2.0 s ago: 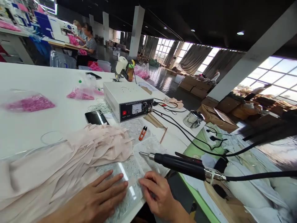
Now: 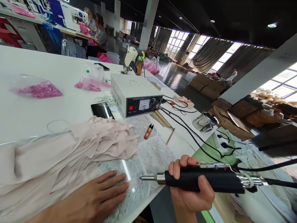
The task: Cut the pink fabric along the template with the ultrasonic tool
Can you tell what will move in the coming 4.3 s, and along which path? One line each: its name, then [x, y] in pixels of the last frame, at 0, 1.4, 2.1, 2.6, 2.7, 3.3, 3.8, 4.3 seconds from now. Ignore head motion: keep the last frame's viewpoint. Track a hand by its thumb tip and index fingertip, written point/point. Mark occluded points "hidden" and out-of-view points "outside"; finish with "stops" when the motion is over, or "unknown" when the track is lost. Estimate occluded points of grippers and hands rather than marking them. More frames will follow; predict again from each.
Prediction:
black ultrasonic cutting tool: [200, 180] [193, 182] [187, 180] [189, 184] [188, 183] [189, 182] [179, 184] [180, 185]
pale pink fabric piece: [77, 206] [72, 209] [71, 211] [69, 212] [69, 211] [69, 209] [63, 216] [64, 216]
left hand: [112, 203]/[132, 195] [113, 206]/[129, 197] [112, 207]/[128, 198] [114, 206]/[128, 197] [113, 206]/[128, 198] [110, 205]/[129, 197] [114, 206]/[126, 199] [116, 207]/[126, 198]
right hand: [202, 172]/[189, 164] [185, 180]/[175, 175] [179, 177]/[169, 172] [180, 182]/[172, 175] [179, 180]/[170, 175] [178, 177]/[169, 172] [169, 183]/[160, 175] [168, 183]/[161, 177]

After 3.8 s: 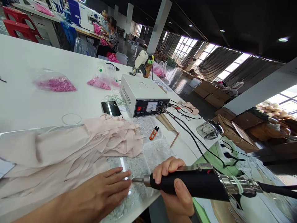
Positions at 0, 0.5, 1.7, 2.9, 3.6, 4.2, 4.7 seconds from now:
black ultrasonic cutting tool: [189, 183] [190, 184] [193, 190] [202, 191] [205, 190] [204, 182] [203, 176]
pale pink fabric piece: [77, 201] [78, 202] [78, 203] [70, 210] [63, 220] [74, 205] [80, 198]
left hand: [122, 199]/[132, 194] [124, 200]/[133, 194] [122, 198]/[132, 195] [113, 194]/[129, 191] [115, 192]/[125, 188] [118, 191]/[129, 189] [121, 193]/[133, 193]
right hand: [180, 181]/[170, 174] [179, 181]/[172, 175] [183, 187]/[174, 180] [189, 187]/[180, 179] [188, 182]/[182, 175] [188, 177]/[182, 170] [186, 170]/[180, 165]

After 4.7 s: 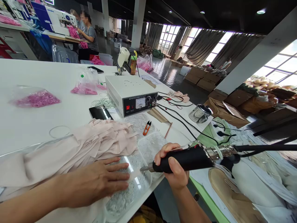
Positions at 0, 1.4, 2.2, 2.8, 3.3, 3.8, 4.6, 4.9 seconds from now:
black ultrasonic cutting tool: [186, 159] [182, 158] [182, 175] [177, 182] [176, 182] [175, 183] [185, 173] [184, 171]
pale pink fabric piece: [77, 206] [61, 214] outside outside outside outside [62, 215] [59, 218]
left hand: [118, 191]/[130, 189] [111, 196]/[138, 185] [109, 197]/[137, 185] [109, 198]/[139, 176] [109, 198]/[138, 178] [108, 198]/[135, 182] [113, 195]/[118, 195] [114, 197]/[112, 195]
right hand: [171, 158]/[166, 154] [170, 156]/[165, 153] [173, 174]/[165, 168] [167, 180]/[159, 173] [163, 180]/[159, 175] [166, 182]/[159, 177] [172, 170]/[167, 163] [172, 168]/[167, 162]

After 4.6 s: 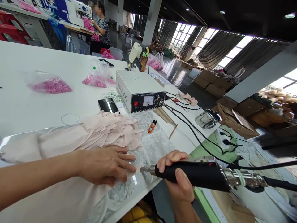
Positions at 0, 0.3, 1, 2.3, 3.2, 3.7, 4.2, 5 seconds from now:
black ultrasonic cutting tool: [193, 174] [192, 172] [191, 173] [171, 188] [165, 190] [160, 195] [161, 195] [209, 187]
pale pink fabric piece: [70, 195] [67, 197] [60, 203] [53, 215] [49, 220] [49, 221] [50, 220] [74, 208]
left hand: [116, 184]/[121, 185] [116, 186]/[115, 184] [115, 187]/[115, 188] [113, 188]/[116, 191] [111, 188]/[116, 188] [111, 190]/[113, 194] [110, 188]/[115, 190] outside/[132, 198]
right hand: [179, 169]/[173, 162] [179, 167]/[174, 161] [181, 169]/[174, 162] [161, 186]/[154, 180] [154, 191]/[148, 183] [150, 195]/[144, 188] [150, 197]/[145, 189] [203, 187]/[190, 177]

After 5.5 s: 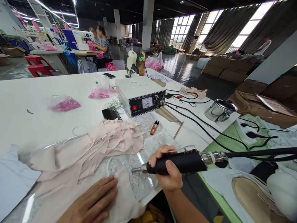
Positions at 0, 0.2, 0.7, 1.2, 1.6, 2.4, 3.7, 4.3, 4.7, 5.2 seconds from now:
black ultrasonic cutting tool: [177, 164] [173, 162] [174, 161] [169, 161] [165, 159] [163, 159] [162, 160] [160, 158] [158, 159] [154, 160]
pale pink fabric piece: [93, 203] [93, 204] [96, 198] [94, 200] [95, 200] [96, 197] [99, 192] [94, 193] [90, 196] [90, 197]
left hand: [103, 215]/[117, 193] [108, 185]/[115, 177] [120, 171]/[119, 173] [119, 173]/[120, 175] [114, 177]/[120, 175] [115, 186]/[124, 176] [114, 186]/[124, 177] stops
right hand: [169, 161]/[163, 155] [165, 160]/[160, 153] [165, 159]/[160, 153] [162, 159]/[157, 153] [158, 158]/[153, 151] [157, 158]/[151, 152] [155, 158]/[149, 153] [151, 157]/[147, 151] [149, 157]/[145, 151] [144, 157]/[141, 156]

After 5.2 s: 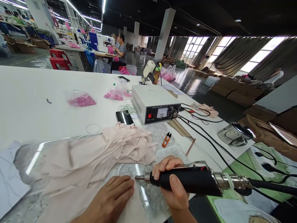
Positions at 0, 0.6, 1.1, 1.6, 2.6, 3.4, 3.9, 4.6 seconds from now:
black ultrasonic cutting tool: [186, 180] [185, 178] [188, 179] [191, 183] [196, 190] [204, 191] [195, 188] [211, 198]
left hand: [127, 195]/[136, 191] [127, 196]/[136, 191] [128, 198]/[137, 192] [127, 198]/[138, 193] [128, 200]/[137, 195] [124, 195]/[134, 192] [127, 198]/[135, 194] [128, 204]/[137, 195]
right hand: [174, 175]/[168, 171] [174, 173]/[168, 169] [177, 177]/[171, 170] [179, 181]/[173, 175] [181, 188]/[175, 183] [192, 189]/[183, 180] [184, 187]/[176, 177] [201, 198]/[190, 188]

